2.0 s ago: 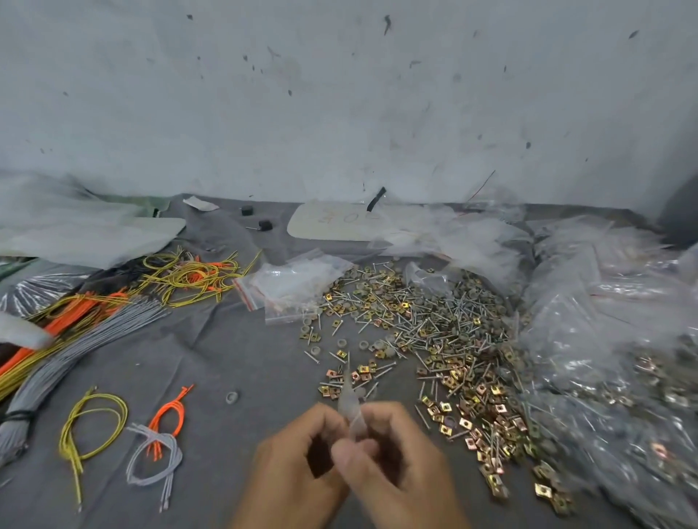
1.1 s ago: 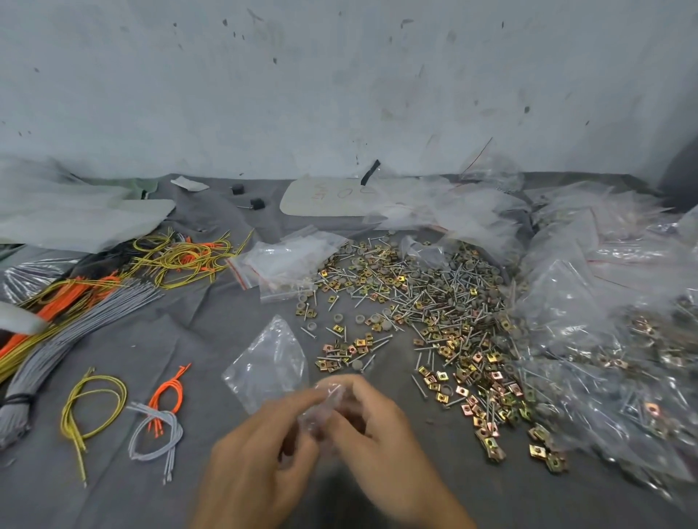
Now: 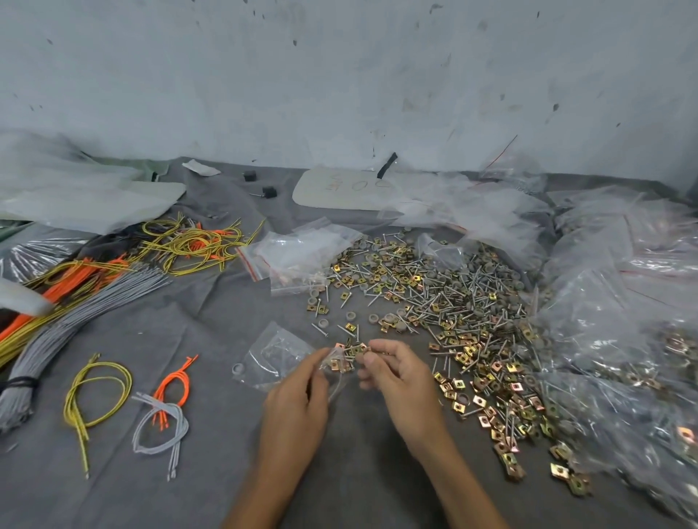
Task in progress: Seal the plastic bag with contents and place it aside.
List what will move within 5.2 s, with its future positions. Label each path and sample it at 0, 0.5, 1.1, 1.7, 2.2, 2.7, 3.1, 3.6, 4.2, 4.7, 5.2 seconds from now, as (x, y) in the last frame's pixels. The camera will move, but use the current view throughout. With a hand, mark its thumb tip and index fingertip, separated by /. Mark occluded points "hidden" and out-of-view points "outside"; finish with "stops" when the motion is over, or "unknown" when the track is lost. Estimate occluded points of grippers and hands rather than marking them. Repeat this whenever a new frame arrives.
right hand: (368, 355)/(368, 345) (336, 386)/(336, 378) (329, 373)/(324, 361) (324, 384)/(320, 373) (351, 323)/(351, 330) (356, 326)/(344, 328) (355, 355)/(352, 350) (353, 349)/(351, 349) (362, 343)/(364, 349) (354, 355)/(349, 347) (370, 346)/(364, 331)

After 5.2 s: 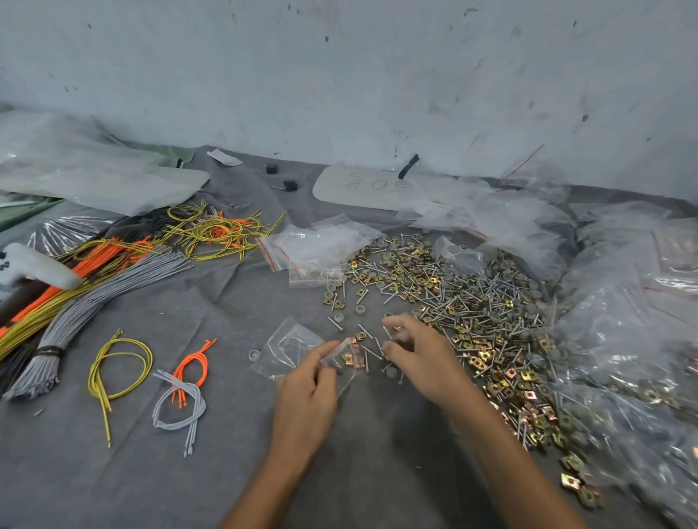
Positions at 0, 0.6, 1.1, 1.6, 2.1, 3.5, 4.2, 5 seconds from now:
silver screw: hidden hidden (382, 346) (369, 350) (338, 362) hidden hidden hidden
right hand: (385, 343)/(380, 328) (396, 341)/(394, 321) (390, 352)/(377, 343) (373, 362)/(373, 354) (343, 368)/(337, 358) (405, 337)/(406, 344) (414, 334)/(406, 334) (367, 330)/(372, 331)

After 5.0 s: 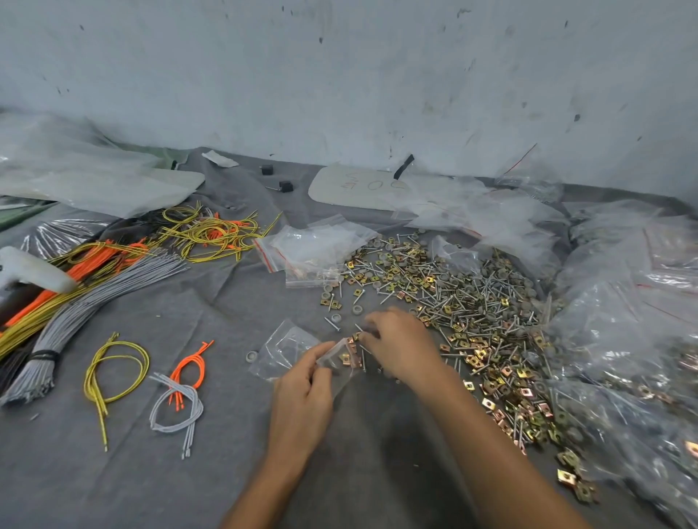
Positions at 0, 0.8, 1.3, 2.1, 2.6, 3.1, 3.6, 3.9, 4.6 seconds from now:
silver screw: hidden (373, 321) (329, 363) hidden hidden hidden hidden hidden hidden
silver screw: hidden hidden hidden hidden hidden (381, 356) (375, 346) (347, 373) hidden
right hand: (364, 330)/(369, 331) (375, 324)/(381, 335) (331, 372)/(321, 363) (361, 350)/(375, 349) (372, 353)/(388, 336) (387, 357)/(391, 339) (385, 346)/(376, 346) (356, 368)/(342, 362) (334, 371)/(317, 354)

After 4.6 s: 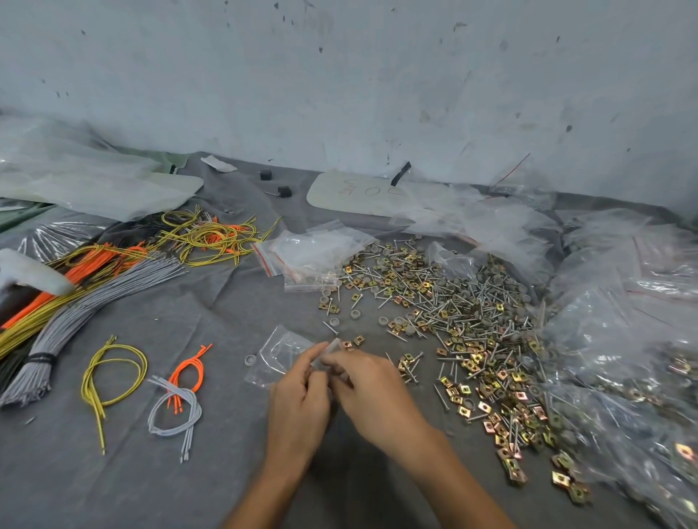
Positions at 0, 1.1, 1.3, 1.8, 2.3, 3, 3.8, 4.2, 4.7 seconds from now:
grey round washer: (383, 321) (383, 321) (383, 321) (383, 321) (383, 321) (383, 321) (383, 321) (382, 318) (349, 368)
silver screw: hidden (350, 372) (339, 380) hidden hidden hidden hidden hidden hidden
right hand: (333, 374)/(316, 358) (357, 372)/(364, 379) (348, 374)/(348, 374) (333, 364)/(323, 354) (384, 319)/(376, 318) (370, 309)/(370, 317) (330, 376)/(336, 370) (386, 311)/(382, 310) (347, 376)/(353, 371)

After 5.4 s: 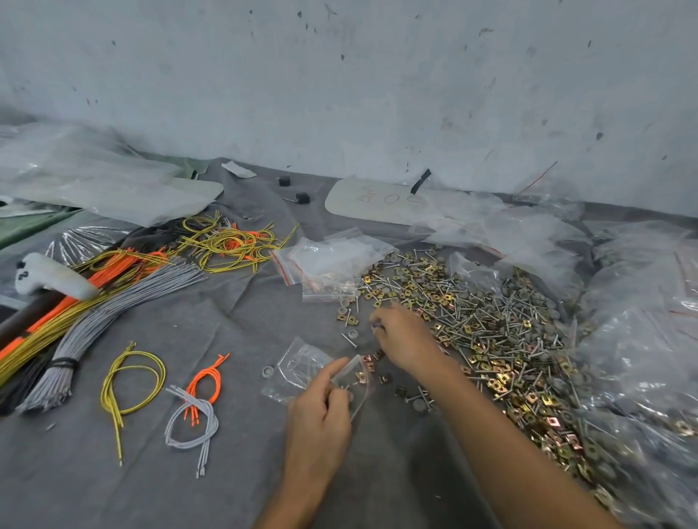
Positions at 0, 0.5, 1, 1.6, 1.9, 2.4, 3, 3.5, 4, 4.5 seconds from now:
grey round washer: (374, 325) (354, 388) hidden hidden hidden hidden hidden hidden hidden hidden
grey round washer: (352, 334) (352, 334) (352, 334) (361, 337) (361, 379) hidden hidden hidden hidden hidden
right hand: (375, 326)/(372, 326) (355, 394)/(356, 392) (366, 326)/(350, 324) (361, 339)/(360, 340) (363, 382)/(362, 378) (405, 358)/(393, 353) (427, 333)/(424, 334) (358, 395)/(353, 389) (365, 343)/(373, 348) (409, 280)/(400, 280)

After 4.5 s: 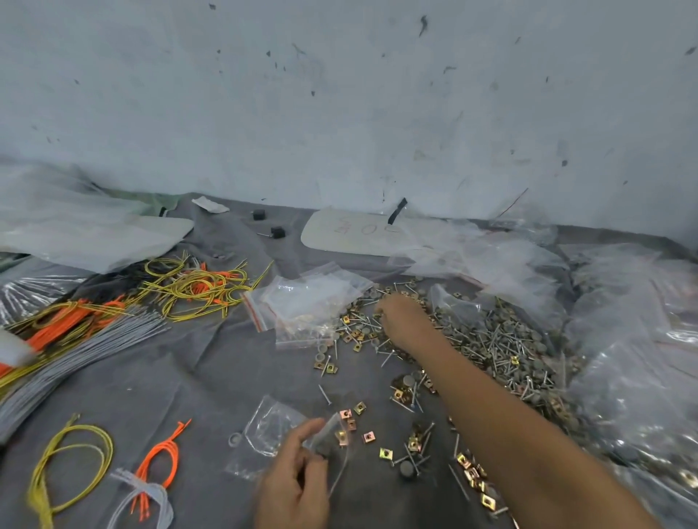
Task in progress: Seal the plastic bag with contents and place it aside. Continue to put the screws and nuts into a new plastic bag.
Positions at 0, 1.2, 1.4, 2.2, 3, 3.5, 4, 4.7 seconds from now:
small clear zip bag: (281, 437) (277, 442) (278, 441) (279, 434) (281, 436) (280, 439) (291, 443) (333, 432)
left hand: (318, 459)/(332, 425) (315, 467)/(334, 426) (313, 469)/(327, 425) (314, 460)/(329, 420) (312, 463)/(327, 421) (312, 461)/(327, 423) (325, 467)/(339, 430) (310, 434)/(306, 425)
right hand: (390, 317)/(381, 317) (332, 467)/(322, 451) (343, 439)/(326, 431) (357, 299)/(350, 296) (366, 320)/(369, 321) (359, 457)/(347, 459) (344, 440)/(345, 410) (355, 369)/(341, 358)

